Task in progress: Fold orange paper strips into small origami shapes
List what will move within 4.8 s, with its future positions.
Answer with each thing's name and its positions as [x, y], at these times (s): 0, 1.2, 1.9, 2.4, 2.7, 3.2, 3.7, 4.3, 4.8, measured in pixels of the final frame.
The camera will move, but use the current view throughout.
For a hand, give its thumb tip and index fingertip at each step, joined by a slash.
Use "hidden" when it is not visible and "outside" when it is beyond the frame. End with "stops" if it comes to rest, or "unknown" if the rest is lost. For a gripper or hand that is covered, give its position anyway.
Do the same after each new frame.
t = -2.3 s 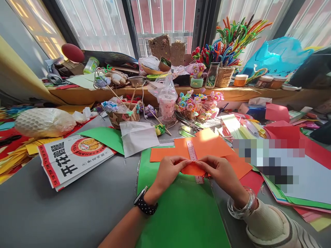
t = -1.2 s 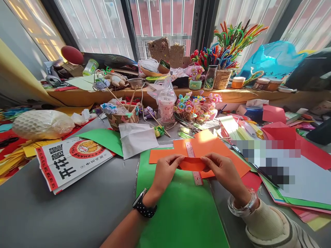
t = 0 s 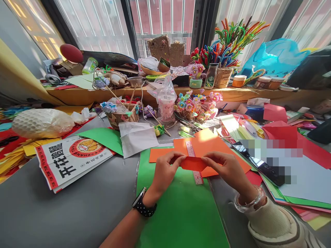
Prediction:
small folded orange paper: [193, 163] [192, 163] [193, 164] [195, 163] [197, 172] [186, 156] [191, 160] [192, 164] [191, 165]
left hand: [184, 157]/[186, 159] [185, 157]/[186, 158] [186, 157]/[190, 159] [188, 159]/[189, 165] [195, 172]/[196, 175] [192, 163]/[193, 165] [189, 160]/[189, 161] [189, 157]/[192, 162] [188, 158]/[192, 163]
right hand: [205, 158]/[202, 163] [203, 158]/[200, 163] [203, 158]/[198, 163] [206, 156]/[203, 162] [203, 161]/[202, 165] [197, 165]/[197, 170] [202, 160]/[199, 163] [201, 160]/[194, 157] [201, 163]/[193, 160]

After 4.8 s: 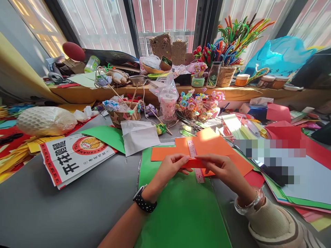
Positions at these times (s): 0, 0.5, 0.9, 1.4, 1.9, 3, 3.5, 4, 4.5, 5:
left hand: [191, 157]/[194, 162] [193, 160]/[195, 163] [190, 157]/[192, 157] [188, 158]/[190, 157] [188, 153]/[194, 159] [193, 161]/[196, 161] [194, 162]/[195, 164] [193, 162]/[194, 163] [194, 162]/[191, 158] [188, 156]/[183, 148]
right hand: [203, 162]/[195, 159] [199, 162]/[195, 162] [204, 157]/[199, 160] [203, 157]/[198, 159] [202, 160]/[197, 159] [202, 161]/[197, 162] [199, 162]/[195, 164] [199, 162]/[199, 167] [201, 160]/[201, 166] [198, 163]/[199, 169]

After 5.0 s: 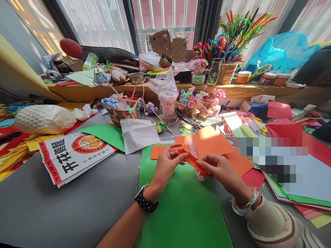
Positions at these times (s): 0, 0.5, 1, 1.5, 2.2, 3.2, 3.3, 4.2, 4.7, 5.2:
small folded orange paper: [192, 162] [193, 165] [196, 174] [197, 176] [198, 178] [197, 173] [197, 170] [190, 161] [190, 159] [192, 160]
left hand: [188, 154]/[183, 146] [190, 156]/[184, 146] [197, 167]/[189, 150] [197, 169]/[190, 151] [199, 170]/[192, 155] [197, 165]/[190, 150] [195, 160]/[187, 147] [186, 152]/[177, 145] [186, 151]/[177, 145] [191, 156]/[187, 150]

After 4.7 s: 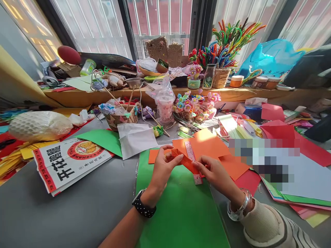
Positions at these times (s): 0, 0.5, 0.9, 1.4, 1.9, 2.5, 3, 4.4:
left hand: [183, 154]/[174, 148] [188, 160]/[184, 153] [187, 159]/[186, 157] [189, 158]/[190, 163] [190, 162]/[191, 163] [190, 163]/[188, 161] [188, 161]/[188, 160] [190, 164]/[190, 162]
right hand: [194, 162]/[199, 172] [193, 164]/[194, 170] [195, 162]/[193, 164] [197, 165]/[191, 162] [196, 164]/[192, 165] [196, 164]/[194, 163] [198, 162]/[194, 159] [199, 163]/[195, 165]

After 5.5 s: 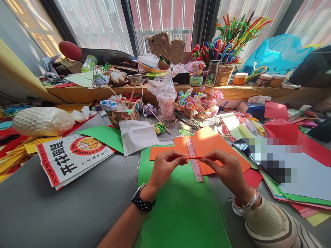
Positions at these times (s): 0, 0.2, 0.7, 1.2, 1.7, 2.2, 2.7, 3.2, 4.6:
small folded orange paper: [194, 158] [194, 156] [193, 153] [193, 156] [191, 154] [194, 157] [194, 161] [194, 159] [188, 162]
left hand: [187, 157]/[188, 157] [185, 154]/[188, 154] [181, 151]/[181, 150] [185, 155]/[185, 156] [178, 149]/[184, 151] [189, 158]/[191, 159] [192, 162]/[194, 166] [190, 158]/[192, 159] [191, 159]/[190, 162]
right hand: [203, 159]/[204, 162] [203, 158]/[204, 162] [204, 156]/[206, 163] [202, 159]/[204, 164] [203, 158]/[204, 163] [202, 158]/[202, 161] [199, 164]/[196, 166] [201, 163]/[198, 162] [192, 169]/[192, 178]

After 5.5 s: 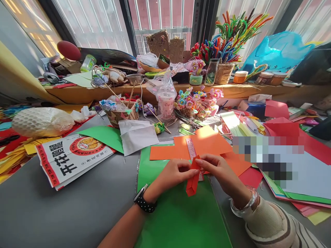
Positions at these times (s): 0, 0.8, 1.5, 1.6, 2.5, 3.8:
small folded orange paper: [193, 177] [194, 178] [192, 180] [191, 180] [190, 174] [191, 167]
left hand: [199, 171]/[191, 180] [200, 172]/[191, 181] [198, 169]/[194, 176] [198, 170]/[195, 176] [195, 164]/[194, 174] [194, 161]/[192, 170]
right hand: [198, 161]/[196, 166] [200, 157]/[205, 170] [197, 162]/[200, 169] [197, 161]/[201, 171] [198, 160]/[202, 170] [197, 162]/[198, 166]

